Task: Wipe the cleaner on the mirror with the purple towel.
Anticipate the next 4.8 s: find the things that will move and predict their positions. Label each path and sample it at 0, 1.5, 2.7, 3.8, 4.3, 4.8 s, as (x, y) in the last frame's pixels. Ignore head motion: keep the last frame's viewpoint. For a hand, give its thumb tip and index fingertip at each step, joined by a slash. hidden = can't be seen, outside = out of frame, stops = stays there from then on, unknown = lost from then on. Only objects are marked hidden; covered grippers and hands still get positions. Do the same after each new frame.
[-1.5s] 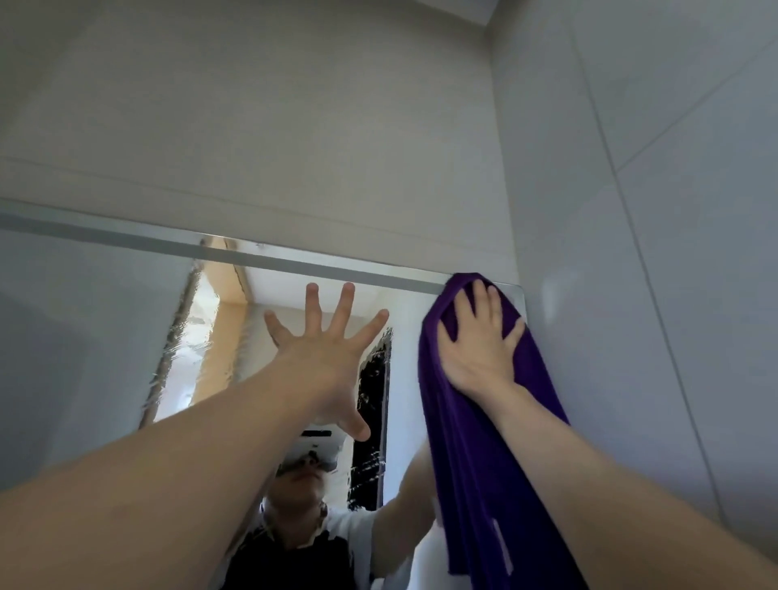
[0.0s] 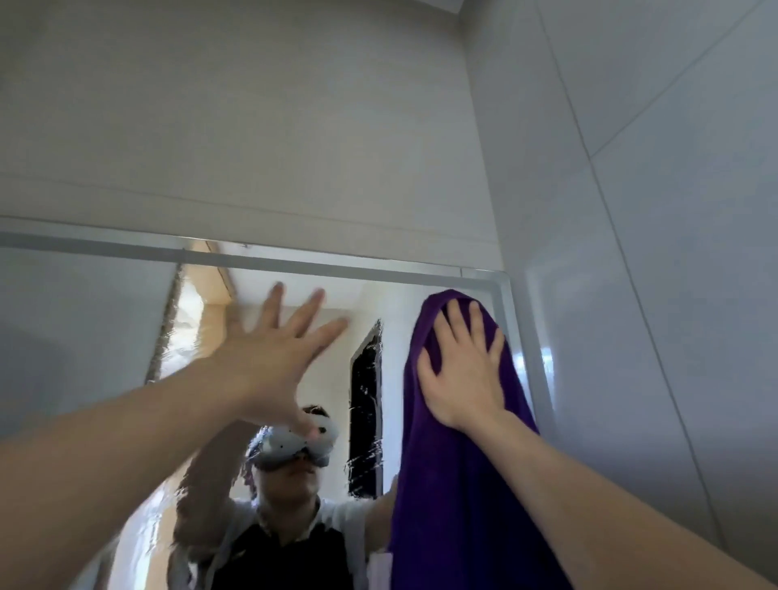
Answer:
purple towel: (459, 456) (413, 491) (332, 529) (373, 585) (420, 577) (456, 538)
left hand: (319, 435)/(342, 306) (211, 436)/(255, 290) (143, 468)/(182, 302) (127, 528)/(162, 341) (257, 558)/(297, 381) (287, 545)/(308, 379)
right hand: (424, 349)/(433, 308) (358, 373)/(362, 324) (265, 405)/(274, 350) (307, 481)/(300, 417) (359, 480)/(358, 415) (402, 426)/(405, 375)

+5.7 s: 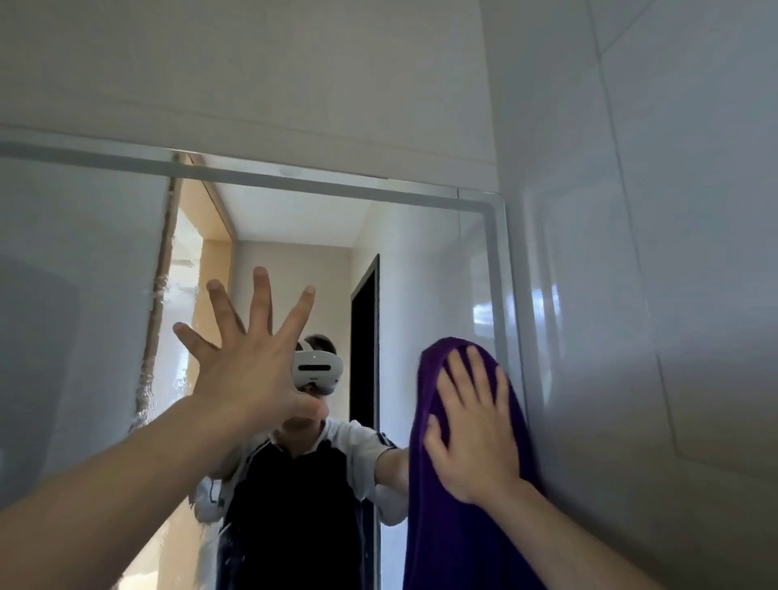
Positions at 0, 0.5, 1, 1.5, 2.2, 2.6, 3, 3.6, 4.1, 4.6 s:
purple towel: (452, 501) (448, 561) outside outside outside outside outside outside outside outside
left hand: (336, 406)/(308, 283) (324, 487)/(332, 343) (320, 503)/(331, 359) (324, 503)/(335, 359) outside/(366, 559) outside/(371, 573) outside/(370, 574) outside/(372, 573) outside/(364, 558) outside/(235, 534)
right hand: (432, 418)/(436, 370) (409, 457)/(411, 405) (406, 531)/(410, 469) (402, 545)/(434, 488) outside/(466, 586) outside outside outside outside outside

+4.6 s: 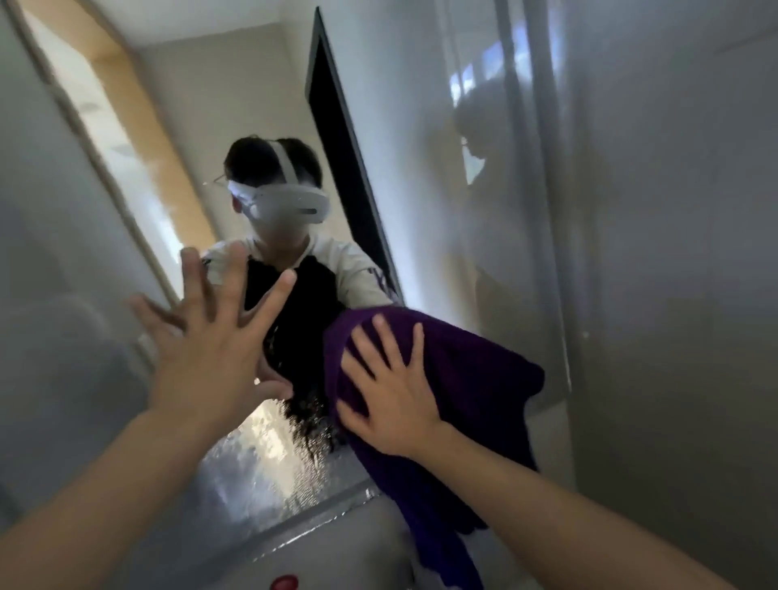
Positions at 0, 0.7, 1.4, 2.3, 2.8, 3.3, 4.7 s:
purple towel: (444, 408) (422, 392) (368, 361) (346, 501) (255, 415) (317, 492) (228, 464)
left hand: (292, 410)/(285, 282) (278, 402)/(265, 274) (229, 450)/(175, 326) (165, 474)/(138, 352) (78, 485)/(19, 371) (77, 490)/(23, 375) (163, 477)/(116, 405)
right hand: (342, 397)/(343, 348) (310, 408)/(309, 353) (254, 358)/(250, 284) (301, 532)/(253, 506) (150, 369)/(141, 289) (271, 493)/(237, 465) (193, 360)/(85, 364)

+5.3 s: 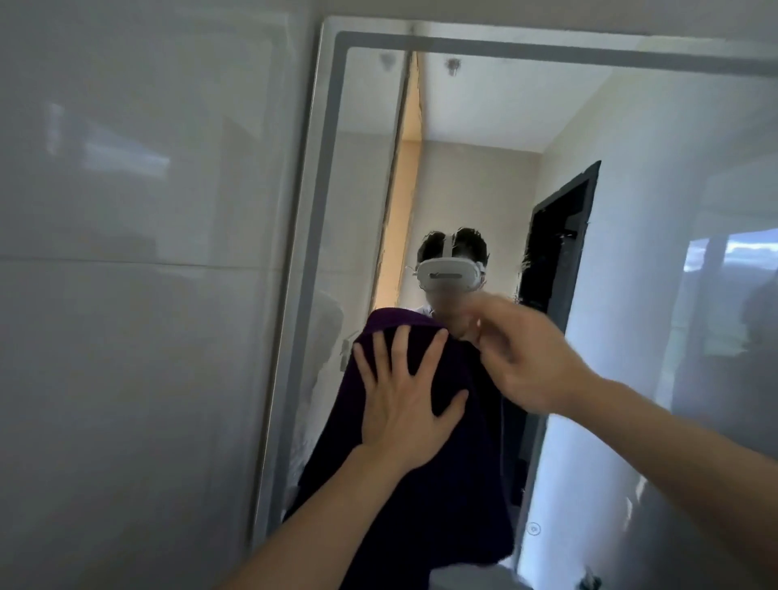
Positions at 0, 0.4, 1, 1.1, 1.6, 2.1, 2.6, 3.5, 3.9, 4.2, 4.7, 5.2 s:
purple towel: (419, 468) (351, 470) (343, 437) (368, 412) (410, 365) (438, 366) (506, 316) (476, 230) (425, 198) (385, 202) (363, 216) (355, 224)
left hand: (461, 392)/(437, 330) (385, 414)/(375, 358) (401, 385)/(384, 327) (432, 340)/(417, 283) (424, 278)/(384, 227) (496, 326)/(508, 261) (560, 237)/(572, 170) (542, 145)/(553, 79) (488, 81)/(481, 11) (443, 89)/(431, 23) (408, 130)/(404, 63) (394, 128)/(377, 62)
right hand: (491, 340)/(454, 311) (455, 313)/(454, 256) (462, 310)/(459, 257) (466, 307)/(466, 255) (536, 304)/(540, 255) (612, 291)/(635, 241) (609, 295)/(622, 245) (574, 161)/(579, 123) (577, 157)/(582, 119) (532, 156)/(536, 109) (474, 165)/(498, 113) (442, 147)/(460, 88)

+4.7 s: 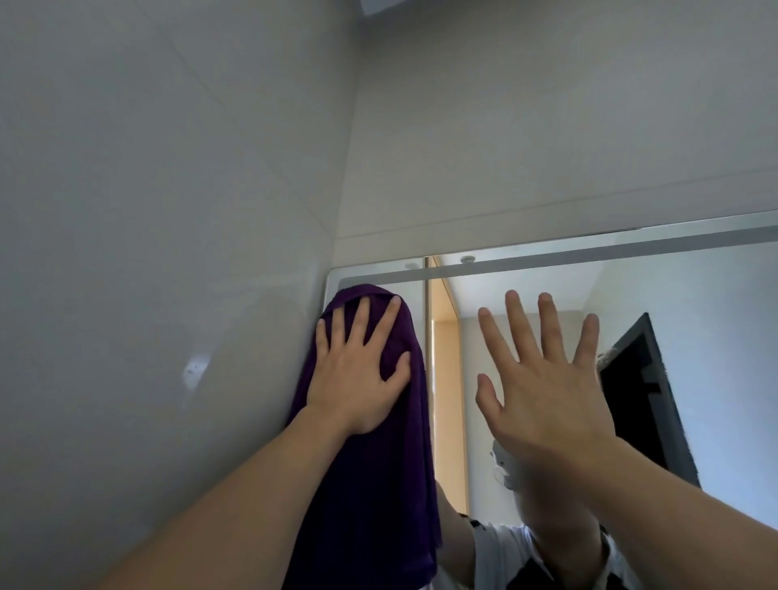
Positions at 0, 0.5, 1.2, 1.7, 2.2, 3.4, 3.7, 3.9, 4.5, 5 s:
purple towel: (368, 450) (362, 459) outside outside outside outside outside outside hidden hidden
left hand: (405, 352)/(393, 295) (391, 352)/(370, 298) (374, 475)/(364, 402) outside outside outside outside outside outside outside
right hand: (484, 374)/(496, 317) (443, 363)/(449, 306) (426, 429)/(431, 361) outside outside unknown

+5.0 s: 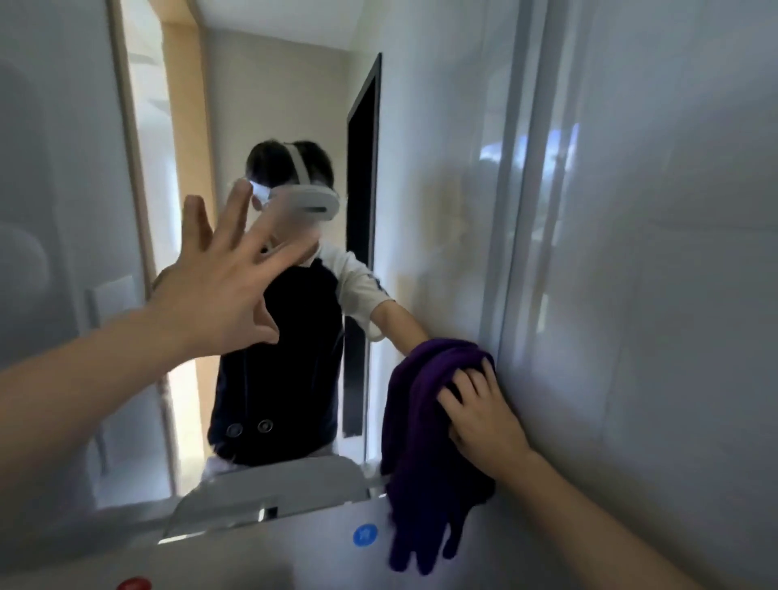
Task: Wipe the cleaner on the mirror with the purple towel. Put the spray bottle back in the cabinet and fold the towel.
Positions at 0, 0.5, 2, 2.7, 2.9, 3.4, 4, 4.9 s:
purple towel: (432, 444) (480, 220) (85, 519) outside outside outside outside outside
left hand: (270, 350)/(310, 229) (328, 236)/(369, 129) (40, 461)/(84, 418) outside outside outside outside outside
right hand: (458, 432)/(435, 384) (478, 160)/(487, 95) (193, 406)/(195, 352) outside outside outside outside outside

